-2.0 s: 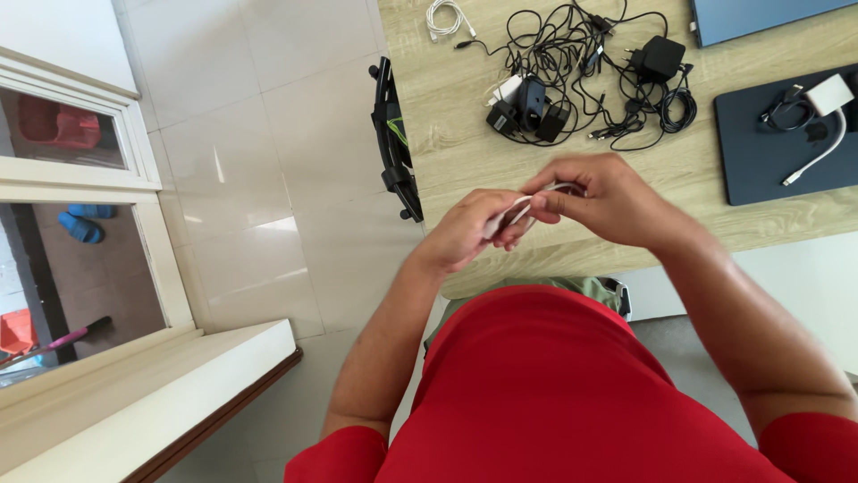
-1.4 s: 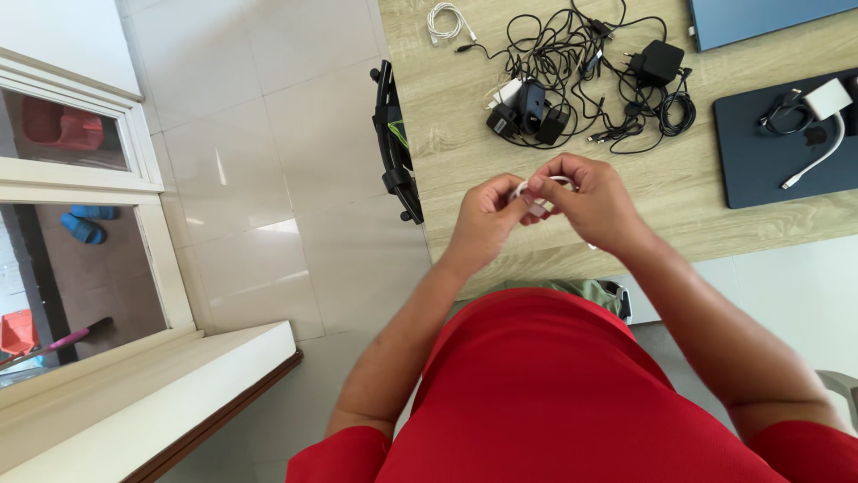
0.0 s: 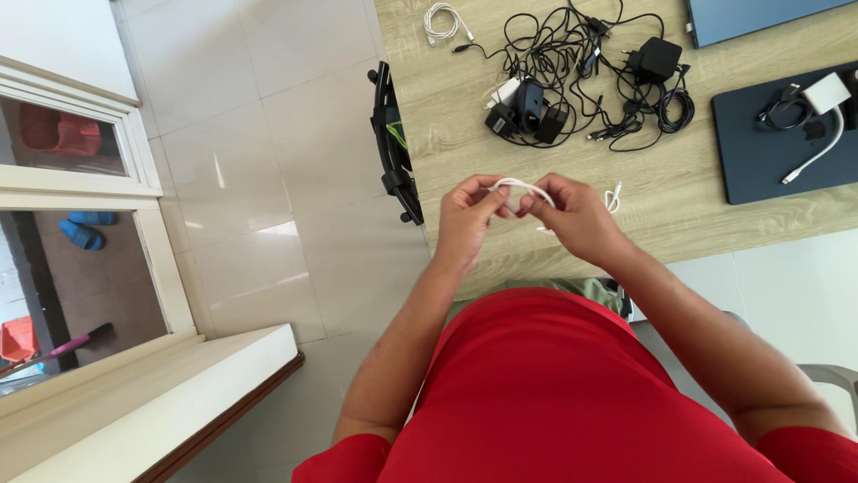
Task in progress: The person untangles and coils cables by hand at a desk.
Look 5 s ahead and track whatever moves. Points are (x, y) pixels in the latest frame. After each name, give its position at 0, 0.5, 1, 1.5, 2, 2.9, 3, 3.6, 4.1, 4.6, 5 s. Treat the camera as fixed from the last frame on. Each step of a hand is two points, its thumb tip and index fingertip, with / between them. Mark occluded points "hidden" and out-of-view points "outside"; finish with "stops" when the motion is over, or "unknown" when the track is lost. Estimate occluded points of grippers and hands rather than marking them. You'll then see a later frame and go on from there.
white charging cable: (532, 192) (531, 193) (531, 205) (539, 218) (537, 211) (531, 201) (537, 200) (521, 184) (501, 186) (513, 165) (506, 171)
left hand: (508, 189)/(509, 184) (511, 199)/(512, 191) (511, 205)/(521, 202) (513, 214)/(520, 212) (515, 201)/(527, 220) (510, 187)/(516, 202) (513, 186)/(519, 202) (497, 173)/(496, 183) (469, 165)/(469, 171) (459, 163)/(474, 180) (475, 170)/(492, 187)
right hand: (526, 197)/(530, 200) (524, 206)/(527, 205) (537, 193)/(527, 206) (534, 193)/(535, 204) (534, 187)/(535, 197) (553, 195)/(553, 171) (562, 190)/(547, 173) (558, 183)/(550, 188) (550, 212)/(543, 220) (587, 180)/(592, 170) (519, 189)/(559, 158)

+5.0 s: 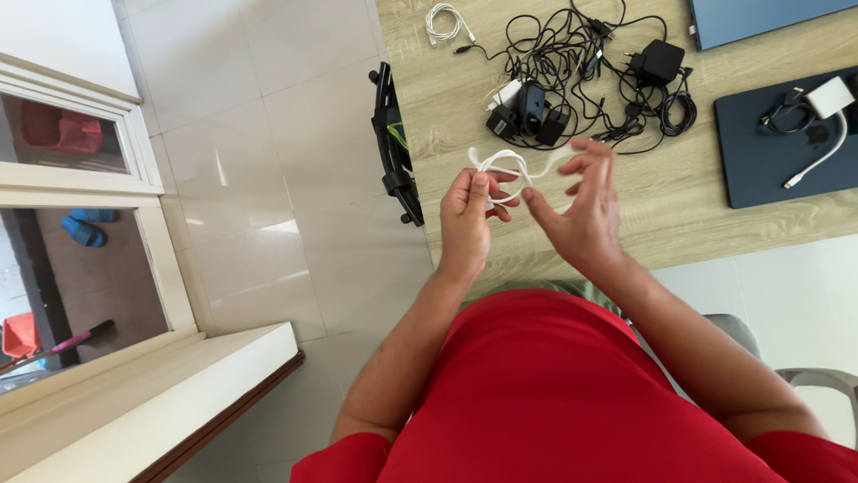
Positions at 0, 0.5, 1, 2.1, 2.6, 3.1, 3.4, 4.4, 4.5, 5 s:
white charging cable: (509, 174) (511, 184) (520, 197) (516, 193) (518, 194) (517, 180) (510, 188) (504, 198) (504, 198) (499, 187)
left hand: (478, 174)/(494, 190) (487, 177)/(502, 192) (492, 179)/(503, 197) (464, 163)/(476, 181) (496, 176)/(499, 194) (493, 175)/(504, 184) (501, 178)/(514, 190) (486, 167)/(487, 184) (489, 168)/(487, 185) (477, 166)/(477, 174)
right hand: (522, 193)/(563, 162) (536, 192)/(529, 180) (555, 181)/(552, 174) (614, 197)/(601, 187) (523, 193)/(525, 197) (517, 202)/(519, 201) (514, 207)/(538, 182) (520, 235)/(533, 207) (516, 215)/(512, 213) (589, 206)/(575, 200)

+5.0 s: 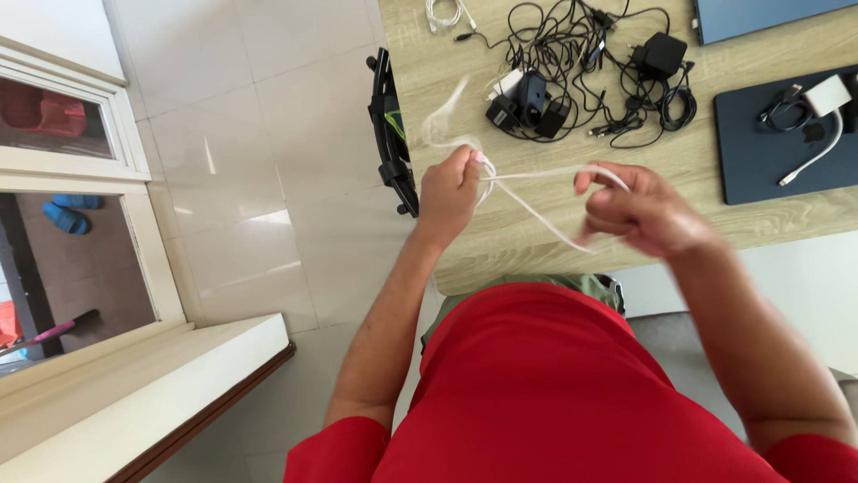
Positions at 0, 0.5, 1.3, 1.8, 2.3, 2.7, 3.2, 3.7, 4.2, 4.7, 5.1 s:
white charging cable: (499, 178) (519, 184) (512, 184) (518, 193) (516, 197) (522, 227) (513, 183) (527, 218) (533, 210) (528, 221) (520, 220)
left hand: (477, 157)/(476, 165) (491, 163)/(493, 186) (487, 155)/(488, 177) (496, 163)/(491, 187) (476, 166)/(472, 185) (466, 171)/(465, 189) (508, 181)/(506, 193) (516, 204)/(528, 218) (518, 191)/(511, 190) (523, 196)/(522, 199) (511, 183)/(516, 199)
right hand: (589, 198)/(575, 192) (539, 204)/(536, 190) (545, 196)/(552, 183) (532, 202)/(530, 187) (674, 155)/(646, 159) (647, 183)/(633, 190) (519, 225)/(528, 191) (534, 193)/(539, 191) (554, 188)/(535, 185) (535, 207)/(541, 184) (528, 203)/(532, 195)

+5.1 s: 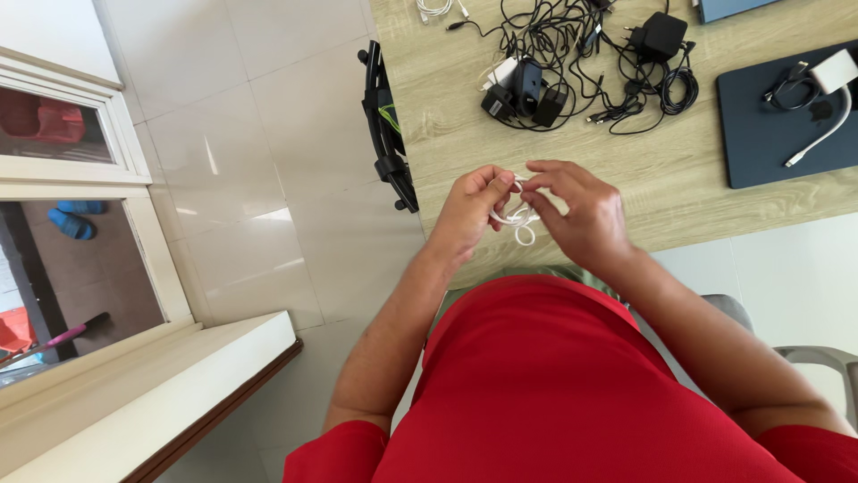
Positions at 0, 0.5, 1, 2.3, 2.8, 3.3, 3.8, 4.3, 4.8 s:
white charging cable: (519, 212) (524, 202) (506, 180) (486, 184) (493, 178) (508, 185) (523, 188) (530, 173) (525, 186)
left hand: (508, 174)/(514, 191) (524, 178)/(512, 182) (476, 150)/(474, 162) (484, 157)/(482, 164) (471, 155)/(473, 161) (478, 156)/(474, 171) (490, 165)/(488, 190) (460, 159)/(462, 182) (461, 160)/(455, 181)
right hand: (526, 195)/(529, 186) (530, 186)/(535, 190) (567, 190)/(566, 163) (501, 200)/(518, 177) (512, 186)/(508, 190) (547, 191)/(556, 174) (566, 165)/(570, 169) (654, 151)/(645, 153) (623, 166)/(612, 168)

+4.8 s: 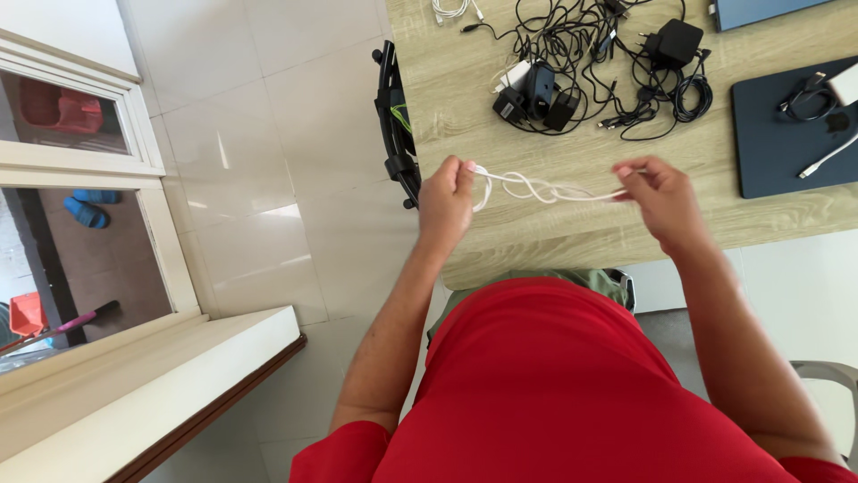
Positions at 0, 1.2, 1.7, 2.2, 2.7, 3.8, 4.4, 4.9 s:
white charging cable: (532, 188) (522, 211) (543, 174) (554, 196) (534, 189) (531, 205) (540, 195) (529, 197)
left hand: (470, 160)/(462, 181) (512, 177)/(509, 190) (420, 149)/(430, 172) (505, 189)/(513, 185) (519, 184)/(522, 190) (513, 179)/(519, 194) (510, 178)/(513, 188) (505, 173)/(507, 190)
right hand: (632, 171)/(620, 173) (536, 211)/(537, 211) (616, 148)/(593, 160) (584, 158)/(566, 158) (563, 192)/(554, 175) (574, 179)/(573, 157) (626, 155)/(625, 161) (603, 171)/(606, 157)

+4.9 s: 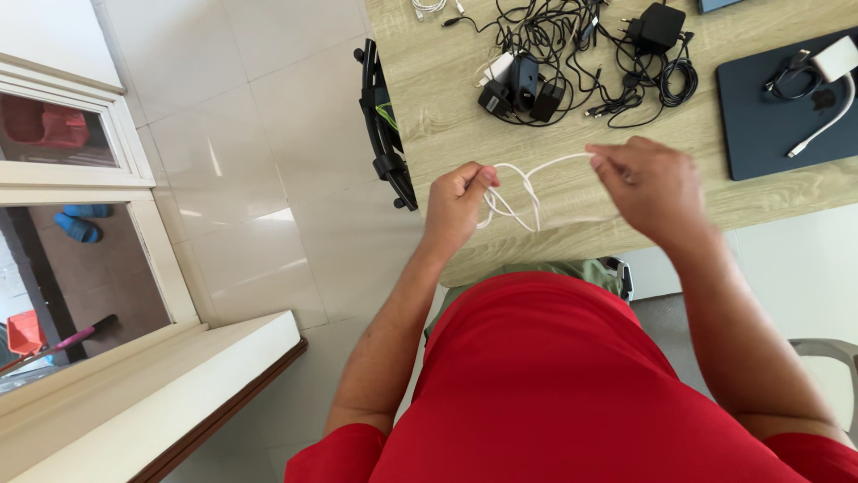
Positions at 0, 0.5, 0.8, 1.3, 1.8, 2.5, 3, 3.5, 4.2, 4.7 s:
left hand: (492, 169)/(495, 186) (483, 163)/(485, 181) (471, 161)/(475, 179) (457, 160)/(460, 175) (460, 167)/(460, 181) (467, 162)/(481, 169) (496, 184)/(505, 180) (505, 185)/(512, 183) (518, 187)/(516, 190) (516, 188)/(510, 189)
right hand: (590, 161)/(592, 148) (530, 185)/(539, 179) (547, 192)/(551, 211) (652, 183)/(614, 204) (666, 144)/(667, 172) (598, 181)/(601, 164) (533, 187)/(526, 181) (540, 201)/(536, 172) (533, 193)/(533, 193) (530, 194)/(538, 193)

